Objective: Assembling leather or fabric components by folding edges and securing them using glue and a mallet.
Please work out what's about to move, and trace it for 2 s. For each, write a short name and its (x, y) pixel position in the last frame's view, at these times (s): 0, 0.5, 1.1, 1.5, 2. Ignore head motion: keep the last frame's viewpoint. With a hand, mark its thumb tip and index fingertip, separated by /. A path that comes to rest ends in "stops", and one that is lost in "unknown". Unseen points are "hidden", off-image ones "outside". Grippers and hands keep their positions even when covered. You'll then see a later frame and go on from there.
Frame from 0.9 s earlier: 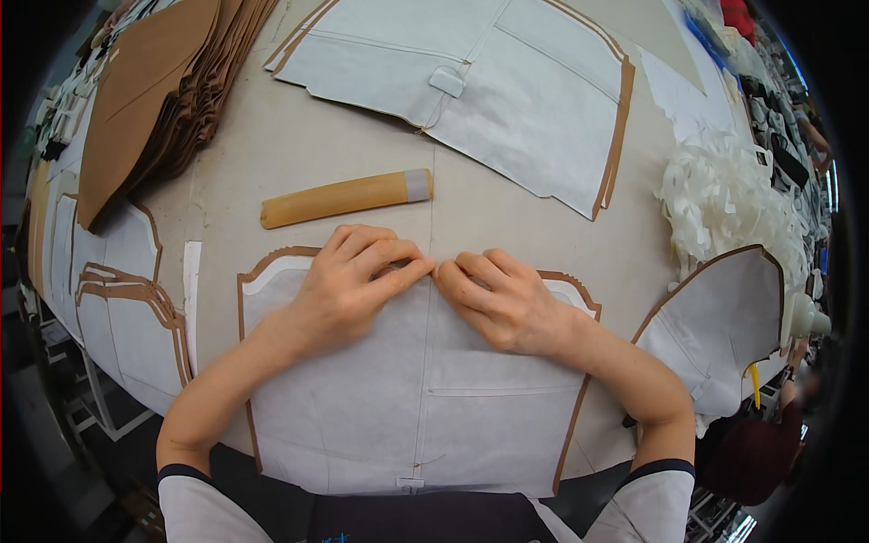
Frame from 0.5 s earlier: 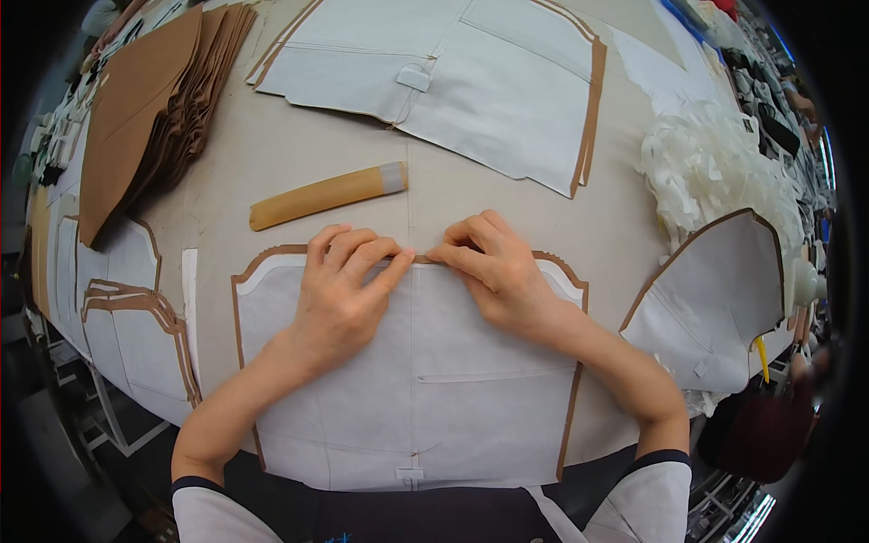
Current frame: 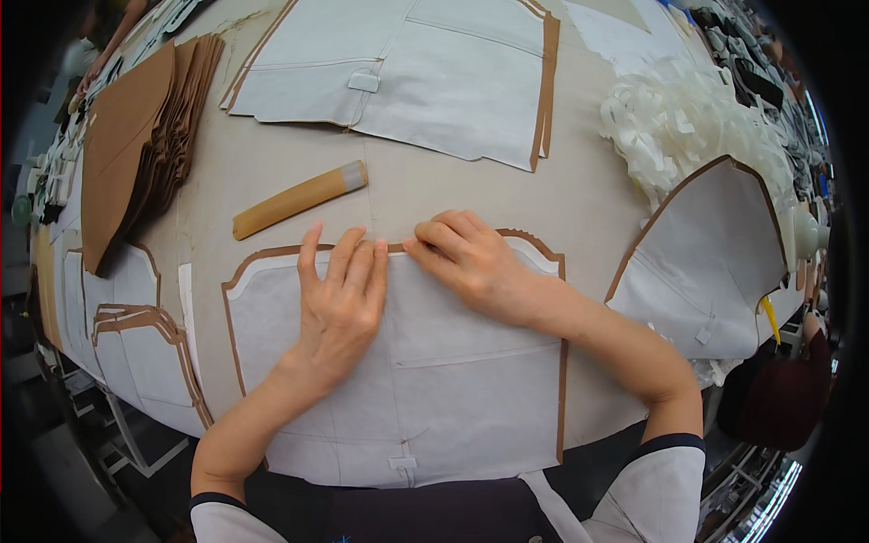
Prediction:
left hand: (366, 278)/(383, 243) (374, 273)/(392, 237) (522, 262)/(525, 248) (521, 264)/(529, 256) (514, 262)/(533, 264)
right hand: (434, 267)/(411, 244) (513, 255)/(488, 236) (555, 270)/(554, 251) (543, 271)/(542, 267) (551, 277)/(543, 271)

